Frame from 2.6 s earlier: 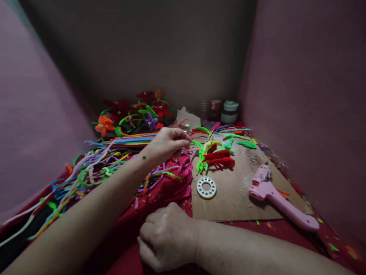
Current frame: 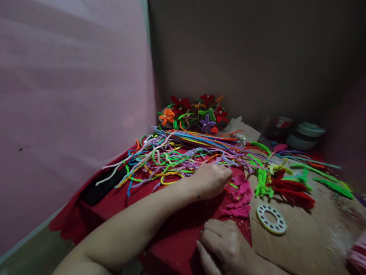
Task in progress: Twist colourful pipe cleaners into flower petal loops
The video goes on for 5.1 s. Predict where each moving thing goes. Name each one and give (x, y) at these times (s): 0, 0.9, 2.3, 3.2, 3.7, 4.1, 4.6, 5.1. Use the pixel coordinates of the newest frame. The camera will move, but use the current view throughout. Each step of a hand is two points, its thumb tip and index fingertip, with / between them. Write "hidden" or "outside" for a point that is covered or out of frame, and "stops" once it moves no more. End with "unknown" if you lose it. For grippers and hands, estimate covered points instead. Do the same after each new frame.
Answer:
light pink pipe cleaner: hidden hidden (223, 173) (233, 161) (230, 156) (224, 161) (238, 164) (234, 168)
left hand: (227, 179)/(228, 181) (219, 174)/(220, 174) (211, 168)/(213, 169) (215, 162)/(226, 156) (229, 165)/(231, 168) (228, 155)/(230, 163) (231, 161)/(232, 167) (234, 167)/(231, 167)
right hand: (204, 241)/(208, 258) (209, 235)/(213, 252) (237, 183)/(236, 187) (249, 183)/(246, 183) unknown

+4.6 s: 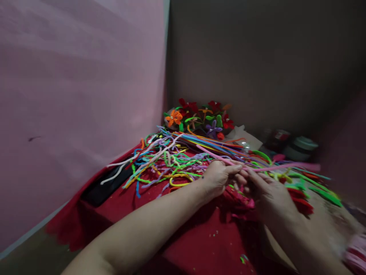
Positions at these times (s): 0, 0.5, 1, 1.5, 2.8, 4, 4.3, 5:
light pink pipe cleaner: (252, 169) (246, 173) (248, 174) (245, 172) (245, 167) (237, 161) (241, 165) (243, 168)
left hand: (246, 166)/(246, 172) (247, 172)/(242, 172) (248, 170)/(242, 173) (253, 177)/(252, 178) (253, 173)/(247, 175) (247, 165)/(239, 168) (252, 172)/(243, 172) (251, 173)/(243, 173)
right hand: (246, 170)/(240, 172) (253, 169)/(250, 175) (255, 170)/(251, 177) (244, 177)/(240, 187) (246, 178)/(245, 178) (246, 181)/(245, 188) (248, 179)/(242, 183) (246, 182)/(247, 187)

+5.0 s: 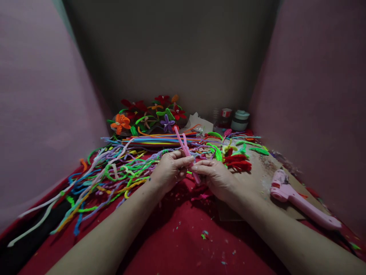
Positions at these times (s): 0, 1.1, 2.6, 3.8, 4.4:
light pink pipe cleaner: (188, 156) (194, 158) (191, 155) (192, 172) (197, 171)
left hand: (195, 158)/(191, 160) (194, 164)/(194, 167) (196, 167)/(194, 172) (190, 164)/(186, 170) (193, 169)/(192, 172)

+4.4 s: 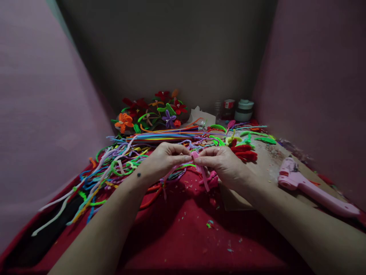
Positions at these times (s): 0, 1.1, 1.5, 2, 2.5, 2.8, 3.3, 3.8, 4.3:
light pink pipe cleaner: (198, 161) (194, 167) (200, 158) (201, 158) (202, 159) (202, 155) (202, 156) (204, 154) (205, 152)
left hand: (195, 159)/(194, 162) (195, 162)/(192, 165) (201, 165)/(193, 170) (198, 150)/(193, 155) (198, 156)/(197, 160) (201, 160)/(196, 167) (204, 165)/(195, 163) (203, 169)/(204, 167) (202, 155)/(197, 163)
right hand: (195, 160)/(200, 167) (194, 168)/(197, 170) (200, 157)/(204, 158) (201, 163)/(204, 162) (200, 162)/(204, 163) (201, 160)/(202, 161) (199, 160)/(199, 160) (203, 155)/(206, 156) (204, 156)/(209, 158)

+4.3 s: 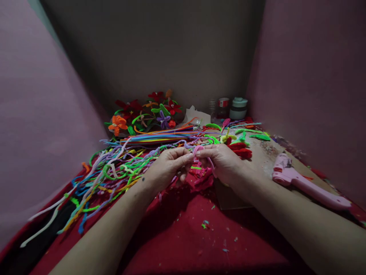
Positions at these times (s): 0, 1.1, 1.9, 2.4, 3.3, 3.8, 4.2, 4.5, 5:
light pink pipe cleaner: (198, 152) (188, 145) (191, 145) (193, 146) (191, 146) (194, 152) (197, 155) (196, 159) (189, 155)
left hand: (195, 155)/(190, 164) (187, 152)/(184, 155) (185, 157)/(185, 157) (187, 159)/(187, 158) (191, 153)/(191, 151) (196, 157)/(195, 158) (196, 164)/(193, 167) (192, 155)/(190, 151) (193, 160)/(187, 163)
right hand: (197, 156)/(202, 158) (192, 151)/(193, 155) (197, 143)/(200, 146) (194, 148)/(200, 150) (192, 150)/(192, 157) (195, 145)/(194, 153) (197, 145)/(202, 153) (196, 145)/(199, 155) (188, 158)/(187, 163)

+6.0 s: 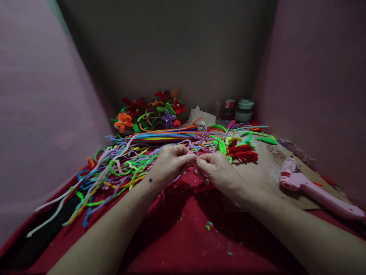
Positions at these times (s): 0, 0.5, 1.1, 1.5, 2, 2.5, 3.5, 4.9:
left hand: (198, 157)/(193, 162) (196, 154)/(191, 160) (196, 161)/(193, 169) (197, 163)/(199, 163) (200, 153)/(200, 155) (199, 156)/(199, 163) (195, 150)/(191, 158) (196, 155)/(193, 158)
right hand: (196, 160)/(200, 173) (192, 164)/(196, 176) (196, 163)/(188, 167) (197, 160)/(194, 170) (198, 157)/(197, 170) (198, 159)/(198, 169) (189, 165)/(193, 170) (190, 169)/(193, 171)

